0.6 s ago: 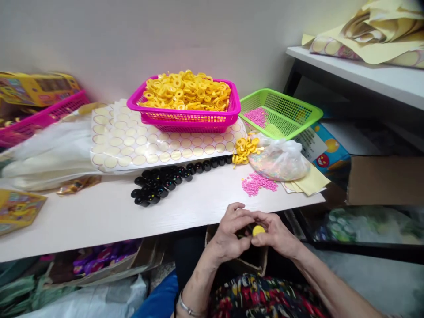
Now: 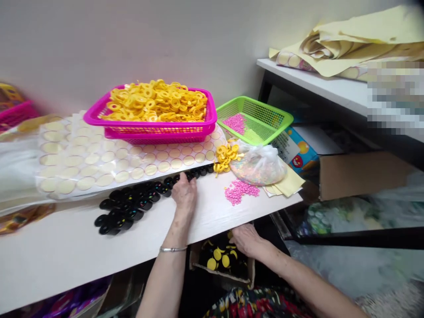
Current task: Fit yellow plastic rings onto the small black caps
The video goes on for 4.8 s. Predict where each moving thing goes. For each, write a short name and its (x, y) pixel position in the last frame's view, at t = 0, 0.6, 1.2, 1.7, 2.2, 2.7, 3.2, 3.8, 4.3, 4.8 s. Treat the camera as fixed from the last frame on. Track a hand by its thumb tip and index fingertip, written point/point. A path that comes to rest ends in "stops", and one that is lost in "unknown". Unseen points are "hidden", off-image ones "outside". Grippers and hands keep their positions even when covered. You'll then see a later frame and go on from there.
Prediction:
small black cap: (188, 176) (210, 203) (213, 207) (212, 209) (211, 209) (211, 209) (210, 210) (209, 211) (208, 212) (213, 209)
left hand: (194, 179)/(189, 179) (212, 205)/(209, 199) (219, 210)/(214, 202) (218, 210)/(214, 203) (219, 210)/(214, 203) (219, 211)/(215, 203) (219, 211)/(215, 203) (220, 212)/(218, 204) (218, 213)/(218, 205) (220, 212)/(215, 201)
right hand: (235, 241)/(234, 237) (240, 205)/(238, 211) (239, 204)/(236, 208) (241, 203)/(237, 206) (240, 203)/(238, 206) (236, 206)/(234, 211) (238, 205)/(235, 209) (218, 205)/(217, 209) (218, 206)/(217, 211) (236, 190)/(233, 192)

